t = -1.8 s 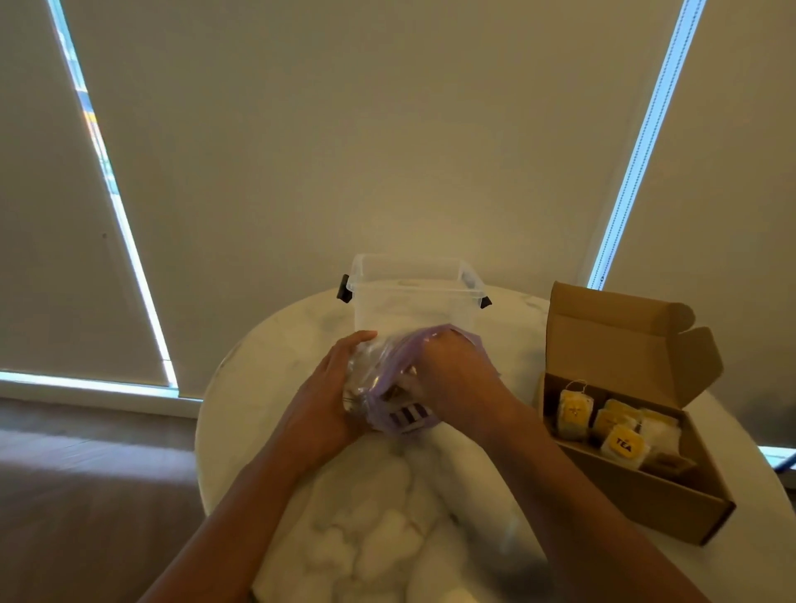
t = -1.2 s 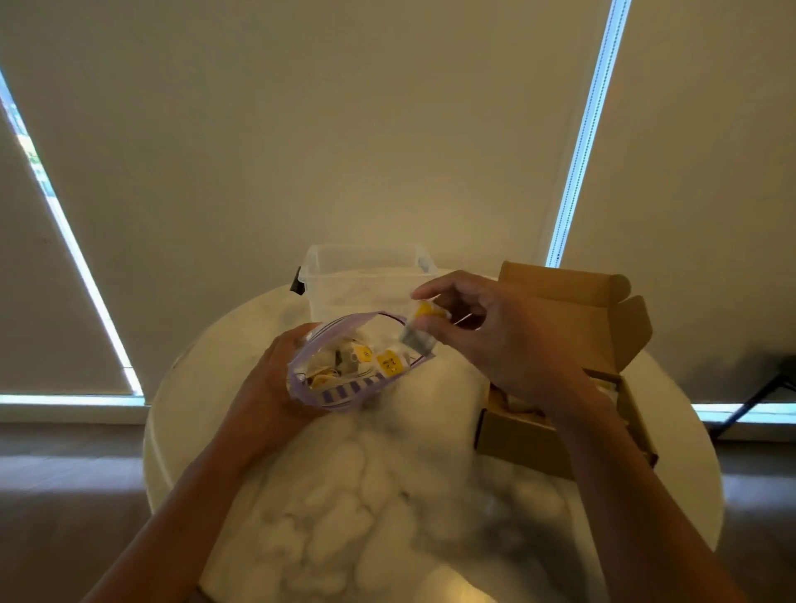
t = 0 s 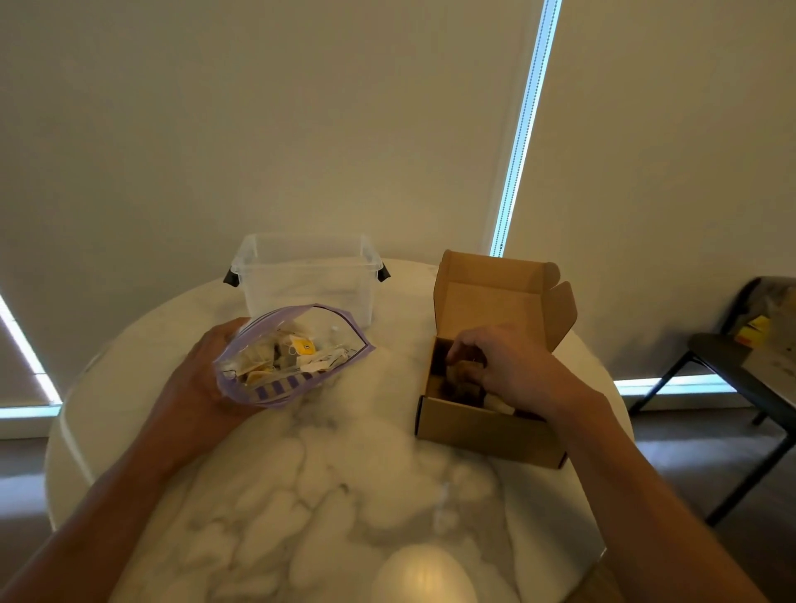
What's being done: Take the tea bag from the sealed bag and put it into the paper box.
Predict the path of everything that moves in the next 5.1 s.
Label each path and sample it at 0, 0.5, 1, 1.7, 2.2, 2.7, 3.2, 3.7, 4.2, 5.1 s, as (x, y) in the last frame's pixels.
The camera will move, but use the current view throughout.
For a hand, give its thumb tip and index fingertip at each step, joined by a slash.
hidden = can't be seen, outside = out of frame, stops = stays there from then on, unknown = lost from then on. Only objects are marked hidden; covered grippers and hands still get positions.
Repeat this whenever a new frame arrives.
clear zip bag with purple seal: (291, 357) (297, 357) (278, 362) (274, 357) (282, 378) (280, 376) (277, 374) (275, 380) (298, 373) (305, 368)
tea bag with yellow tag: hidden hidden hidden hidden hidden hidden hidden hidden (372, 353) (466, 369)
left hand: (277, 410)/(270, 338) (290, 389)/(275, 329) (289, 405)/(255, 320) (205, 379)/(239, 346) (238, 379)/(256, 351) (211, 416)/(240, 385) (239, 393)/(231, 348) (220, 396)/(229, 385) (222, 389)/(235, 379) (226, 379)/(238, 367)
right hand: (462, 371)/(448, 359) (423, 339)/(416, 321) (303, 356)/(289, 341) (292, 354)/(279, 301) (305, 385)/(293, 327) (318, 371)/(300, 343) (301, 396)/(284, 365) (276, 395)/(280, 381) (381, 350)/(377, 330) (472, 369)/(465, 352)

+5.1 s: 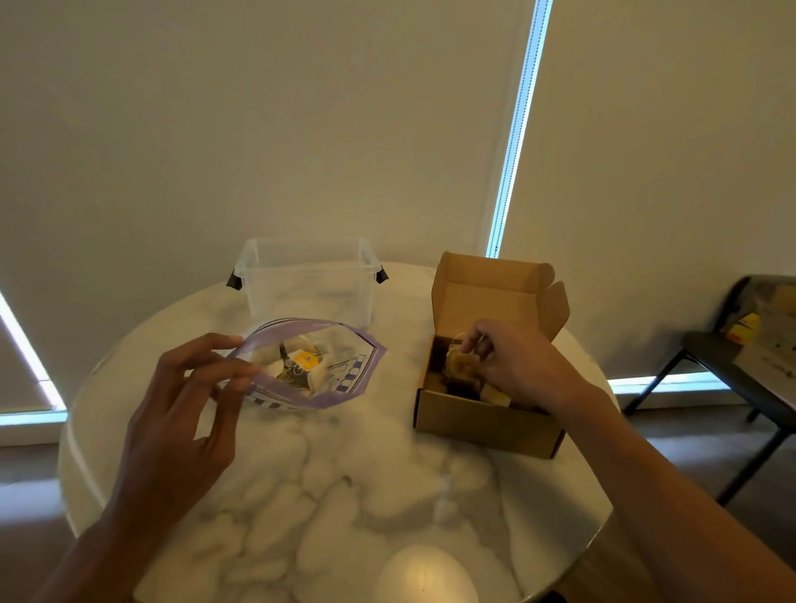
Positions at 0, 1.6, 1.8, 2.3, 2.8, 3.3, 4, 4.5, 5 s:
clear zip bag with purple seal: (308, 366) hidden (295, 365) (303, 368) (284, 360) (290, 368) (290, 360) (300, 359) (297, 358)
tea bag with yellow tag: hidden hidden hidden hidden (301, 353) (312, 367) (327, 346) (328, 342) (350, 330)
right hand: (468, 366)/(462, 349) (311, 375)/(302, 363) (313, 385)/(294, 369) (301, 365)/(296, 357) (309, 353)/(327, 346) (315, 354)/(328, 350) (342, 337)/(338, 312) (350, 335)/(346, 314) (375, 323)/(375, 306)

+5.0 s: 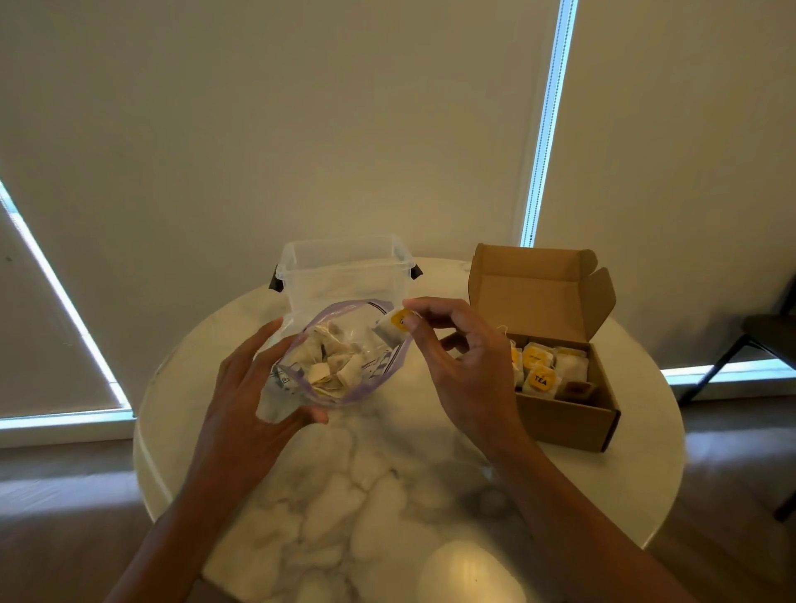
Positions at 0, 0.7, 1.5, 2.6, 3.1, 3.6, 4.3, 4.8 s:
clear zip bag with purple seal: (341, 354) (341, 364) (339, 364) (325, 362) (356, 363) (337, 368) (332, 357) (348, 349)
tea bag with yellow tag: (393, 326) (416, 306) (502, 363) (505, 375) stops
left hand: (332, 412)/(295, 330) (345, 413)/(295, 324) (346, 406)/(295, 324) (341, 408)/(291, 323) (361, 399)/(325, 306) (355, 419)/(309, 313) (345, 390)/(312, 326) (354, 391)/(307, 310)
right hand: (416, 318)/(415, 301) (439, 298)/(438, 280) (506, 366)/(492, 360) (309, 404)/(319, 370) unknown

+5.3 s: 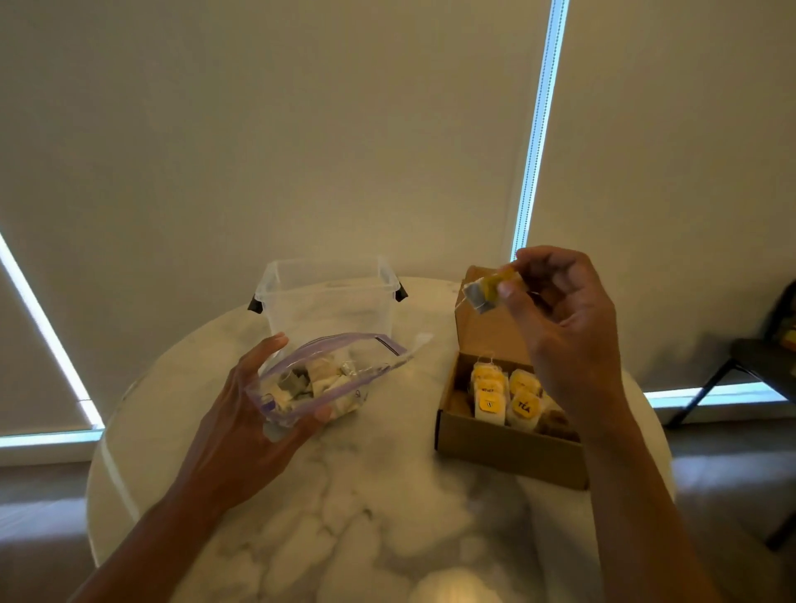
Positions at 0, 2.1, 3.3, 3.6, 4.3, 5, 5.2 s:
tea bag with yellow tag: (489, 290) (498, 397) (496, 370) (501, 365) (489, 388) hidden hidden
right hand: (508, 286)/(520, 258) (479, 414)/(463, 386) (501, 352)/(497, 349) (502, 351)/(502, 346) (479, 380)/(470, 374) (451, 367)/(455, 372) (448, 384)/(452, 389)

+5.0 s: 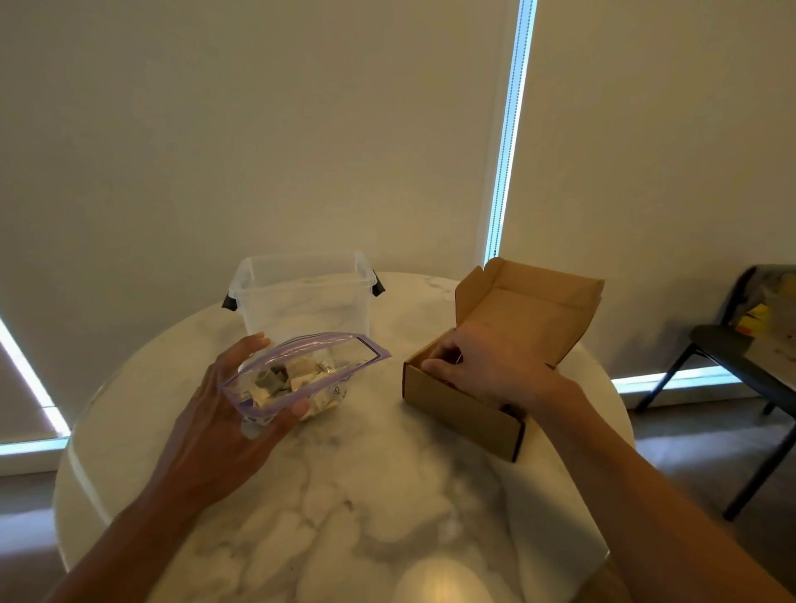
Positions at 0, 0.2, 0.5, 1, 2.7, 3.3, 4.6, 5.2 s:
clear zip bag with purple seal: (298, 380) (300, 379) (301, 382) (300, 380) (291, 380) (306, 374) (307, 379) (279, 388)
brown cardboard box: (491, 363) (487, 366) (475, 381) (481, 388) stops
tea bag with yellow tag: hidden hidden hidden hidden (303, 371) (371, 304) (503, 429) (498, 430)
left hand: (291, 407)/(256, 342) (295, 408)/(255, 344) (297, 403)/(260, 342) (300, 410)/(267, 342) (311, 411)/(267, 359) (298, 415)/(260, 342) (297, 411)/(272, 361) (306, 414)/(274, 337)
right hand: (425, 359)/(429, 363) (422, 375)/(427, 381) (427, 446)/(422, 433) (378, 353)/(365, 341) (295, 362)/(296, 346) (377, 289)/(378, 288) (492, 433)/(490, 405) (282, 380)/(273, 368)

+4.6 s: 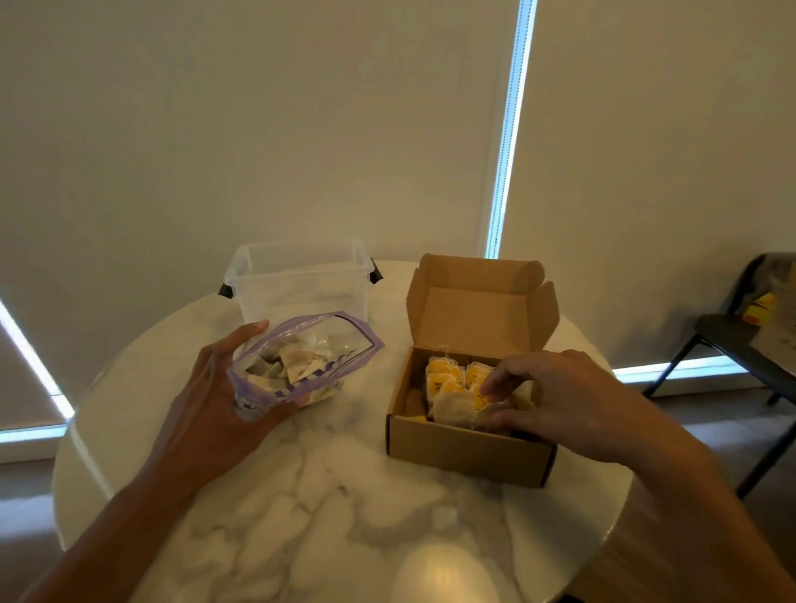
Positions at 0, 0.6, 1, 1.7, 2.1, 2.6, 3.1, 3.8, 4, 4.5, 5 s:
clear zip bag with purple seal: (301, 366) (270, 374) (296, 376) (275, 367) (280, 362) (282, 358) (285, 362) (292, 359) (294, 362) (296, 363) (300, 364)
tea bag with yellow tag: hidden hidden hidden (288, 358) (292, 338) (301, 329) (304, 318) (433, 332) (471, 365) (515, 415) (511, 424)
left hand: (289, 397)/(265, 348) (297, 399)/(265, 322) (311, 433)/(278, 329) (303, 409)/(269, 335) (303, 390)/(252, 345) (288, 393)/(249, 326) (288, 393)/(247, 326) (286, 399)/(248, 327) (294, 395)/(259, 333) (302, 398)/(272, 334) (294, 401)/(259, 329)
right hand: (485, 419)/(483, 391) (273, 365)/(264, 354) (304, 378)/(302, 375) (295, 339)/(280, 329) (318, 319)/(302, 314) (328, 308)/(314, 302) (322, 313)/(320, 281) (440, 322)/(463, 278) (477, 357)/(491, 304) (508, 411)/(495, 392) (445, 378)/(436, 364)

